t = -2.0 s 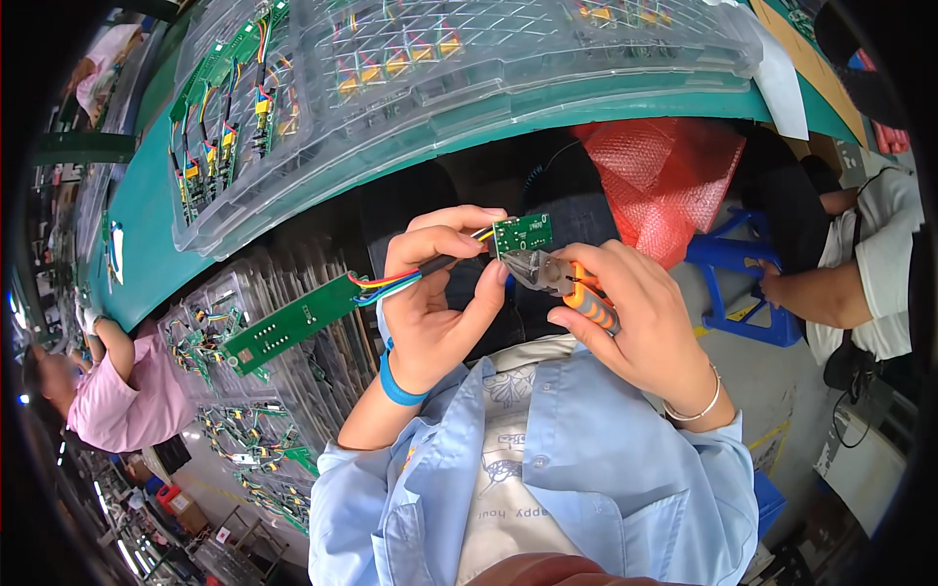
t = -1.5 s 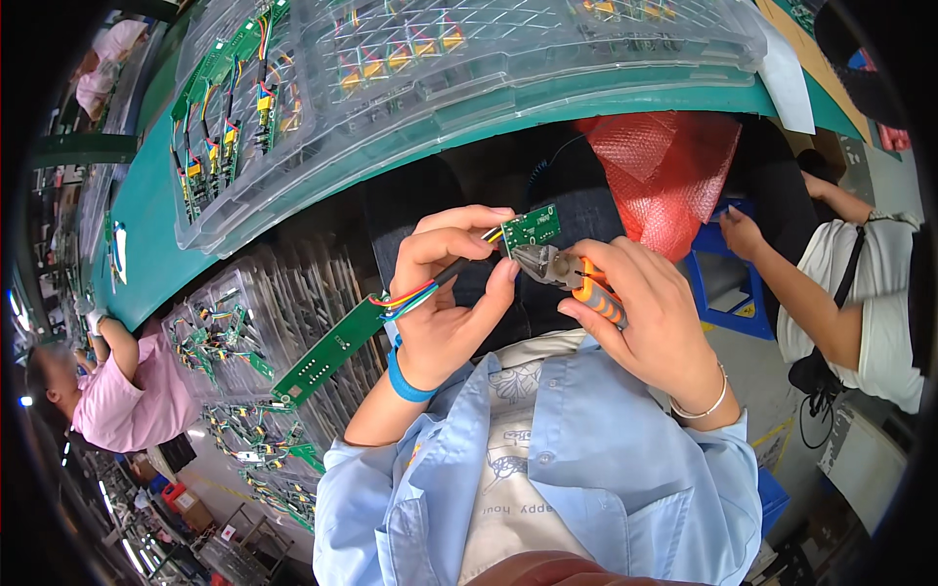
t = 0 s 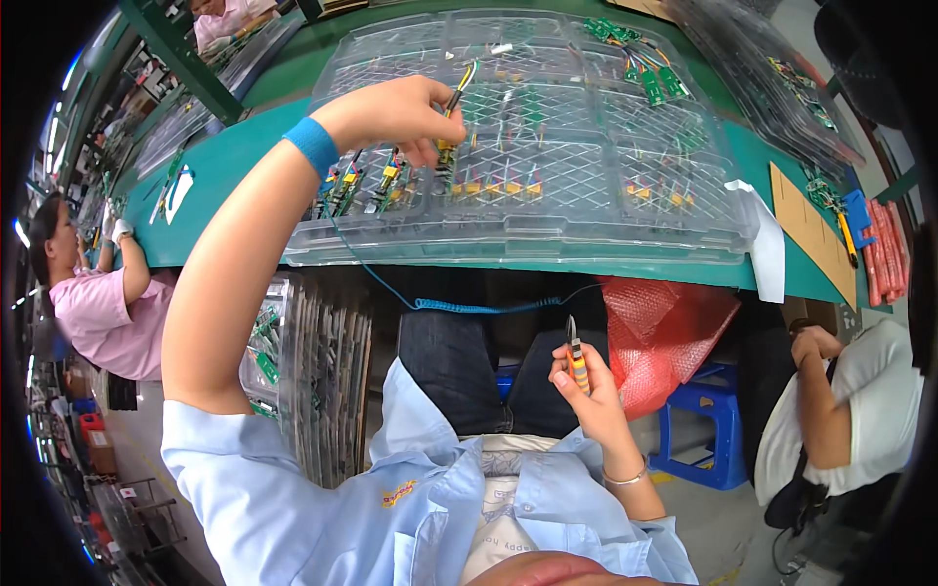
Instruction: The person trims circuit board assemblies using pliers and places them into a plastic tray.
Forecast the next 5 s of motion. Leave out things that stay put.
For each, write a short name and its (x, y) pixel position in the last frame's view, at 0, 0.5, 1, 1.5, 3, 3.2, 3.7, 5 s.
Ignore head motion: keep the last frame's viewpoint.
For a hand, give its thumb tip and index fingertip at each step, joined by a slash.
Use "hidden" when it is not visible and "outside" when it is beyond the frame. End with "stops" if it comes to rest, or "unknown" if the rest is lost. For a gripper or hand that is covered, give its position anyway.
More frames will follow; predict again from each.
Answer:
orange-handled cutting pliers: hidden (579, 352) (588, 342) (607, 368) hidden (701, 325) (610, 366) (505, 356)
wired green circuit board assembly: (456, 100) (458, 128) (457, 175) stops
wired green circuit board assembly: hidden hidden hidden hidden (608, 391) (582, 430) (540, 394) (419, 333)
left hand: (452, 133)/(444, 131) (463, 148)/(436, 154) (431, 151)/(421, 134) (637, 84)/(626, 74) (606, 267)/(624, 285) (586, 375)/(597, 383) (531, 399)/(549, 364) (416, 339)/(418, 293)

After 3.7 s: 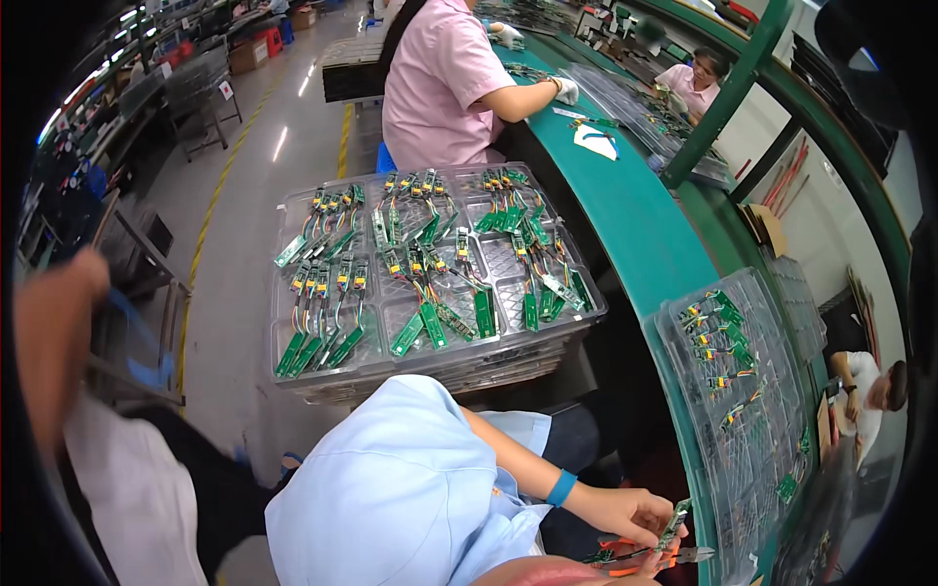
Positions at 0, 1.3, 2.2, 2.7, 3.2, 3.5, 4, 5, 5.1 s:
orange-handled cutting pliers: (663, 558) (642, 503) (638, 504) (636, 504) (634, 504) (635, 506) (639, 507) (662, 508) (662, 509)
wired green circuit board assembly: (663, 535) (650, 449) (653, 454) (653, 456) (652, 457) (652, 458) (657, 456) (678, 453) (677, 455)
left hand: (660, 533)/(682, 527) (652, 450)/(664, 433) (644, 466)/(665, 442) (642, 469)/(664, 447) unknown
right hand: (665, 548)/(671, 532) (626, 511)/(653, 493) (620, 511)/(648, 492) unknown

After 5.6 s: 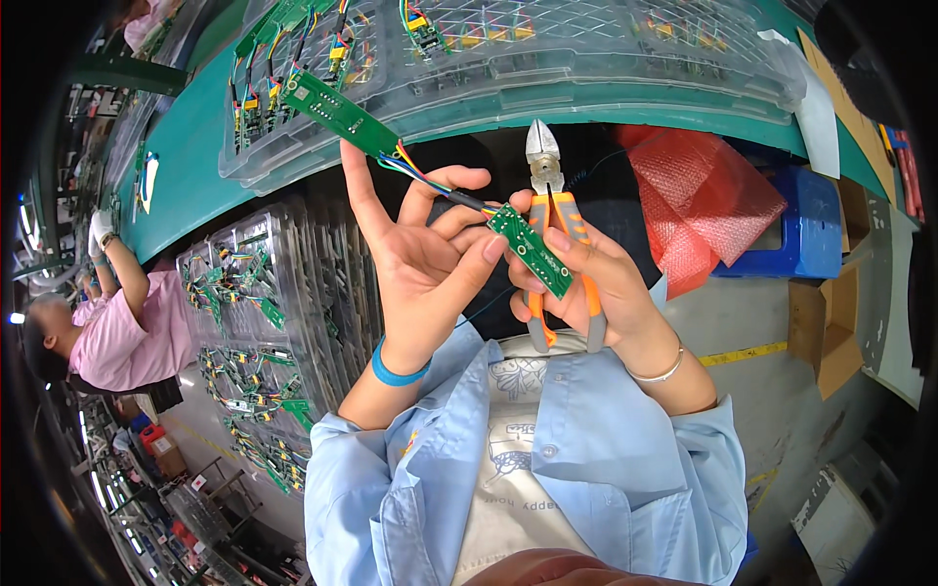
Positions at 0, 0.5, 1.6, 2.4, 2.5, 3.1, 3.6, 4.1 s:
orange-handled cutting pliers: (554, 220) (581, 247) (578, 260) (599, 229) (591, 222) (616, 222) (611, 224) (608, 225)
wired green circuit board assembly: (432, 183) (392, 210) (395, 235) (311, 70) outside outside outside outside
left hand: (494, 247)/(354, 147) (488, 259)/(314, 168) (496, 267)/(311, 220) (437, 142)/(216, 24) unknown
right hand: (557, 236)/(512, 203) (577, 276)/(577, 215) (574, 294)/(582, 237) (587, 267)/(596, 218) (588, 258)/(594, 216) (610, 250)/(614, 215) (607, 249)/(613, 214) (602, 247)/(611, 213)

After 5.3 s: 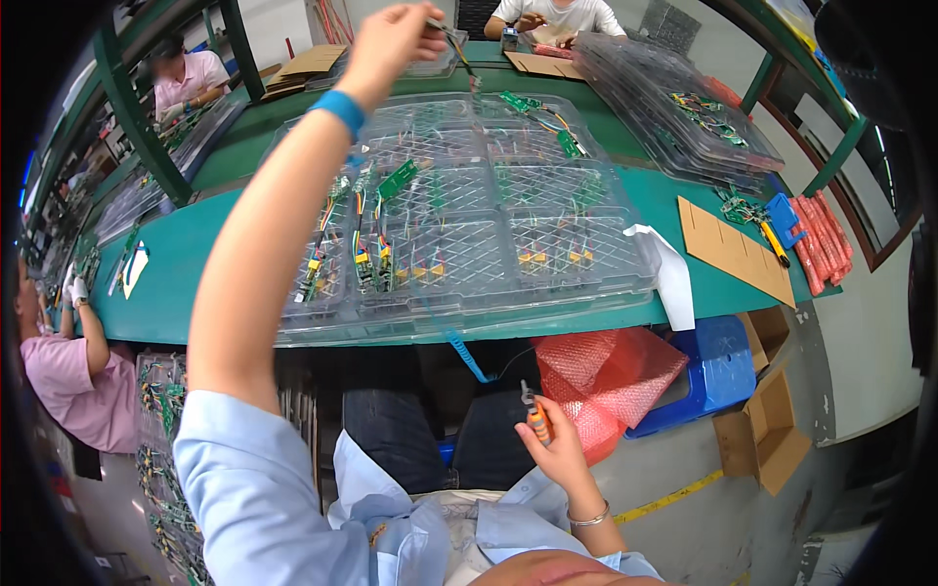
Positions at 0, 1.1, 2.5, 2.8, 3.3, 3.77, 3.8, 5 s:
orange-handled cutting pliers: (535, 415) (507, 411) (517, 395) (482, 417) (479, 411) (463, 410) (464, 410) (459, 417)
wired green circuit board assembly: (456, 48) (462, 401) (404, 403) (390, 386) (410, 379) (401, 383) stops
left hand: (430, 14)/(441, 20) (458, 426)/(469, 388) (397, 413)/(396, 374) (379, 394)/(383, 355) (382, 383)/(396, 345) (386, 390)/(395, 350) (387, 391)/(396, 351) (404, 403)/(403, 363)
right hand: (524, 430)/(533, 405) (482, 425)/(487, 395) (499, 403)/(495, 384) (482, 423)/(469, 410) (466, 434)/(473, 392) (456, 433)/(461, 393) (456, 433)/(461, 392) (453, 438)/(458, 399)

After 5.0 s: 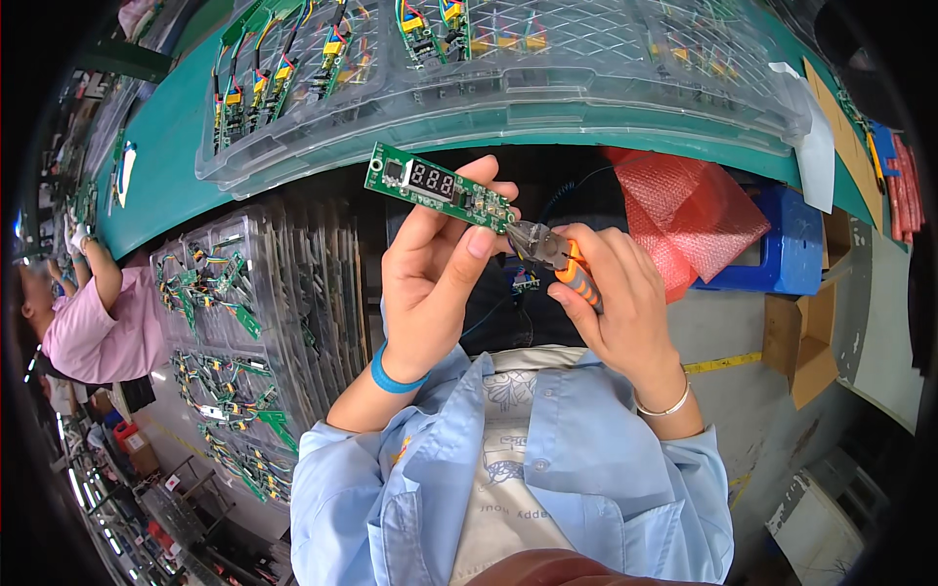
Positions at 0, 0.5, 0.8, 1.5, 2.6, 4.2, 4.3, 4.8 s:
orange-handled cutting pliers: (561, 259) (570, 250) (570, 250) (570, 252) (573, 256) (697, 244) (776, 180) outside
wired green circuit board assembly: (481, 211) (491, 215) (494, 216) (501, 218) (502, 218) outside outside (459, 2)

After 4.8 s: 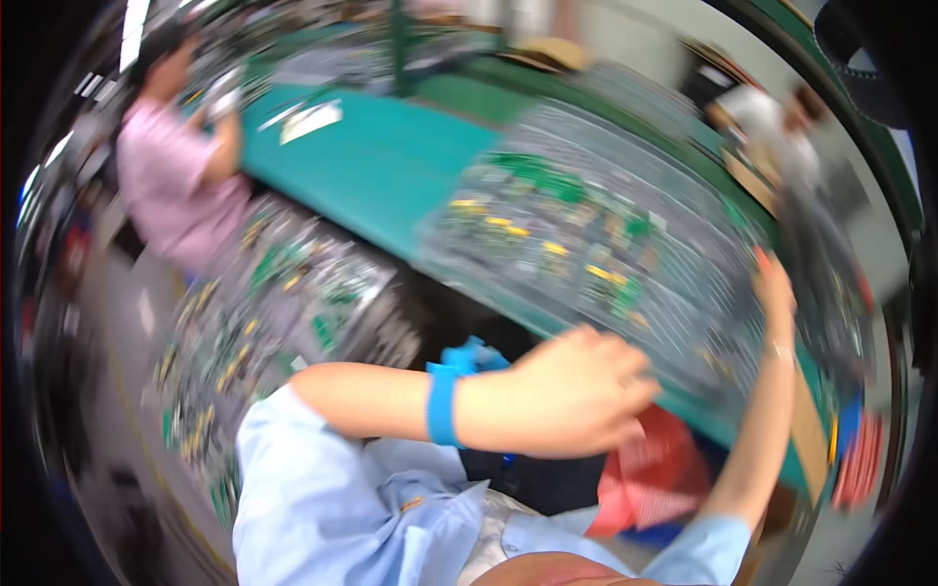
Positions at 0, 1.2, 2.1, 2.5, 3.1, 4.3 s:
orange-handled cutting pliers: (761, 261) hidden (647, 465) (597, 423) (581, 430) (580, 430)
wired green circuit board assembly: hidden hidden (597, 380) (542, 382) (548, 373) (555, 379)
left hand: (612, 417)/(635, 384) (679, 436)/(718, 409) (563, 401)/(581, 380) (539, 367)/(566, 353) (539, 381)/(558, 351) (540, 386)/(563, 357)

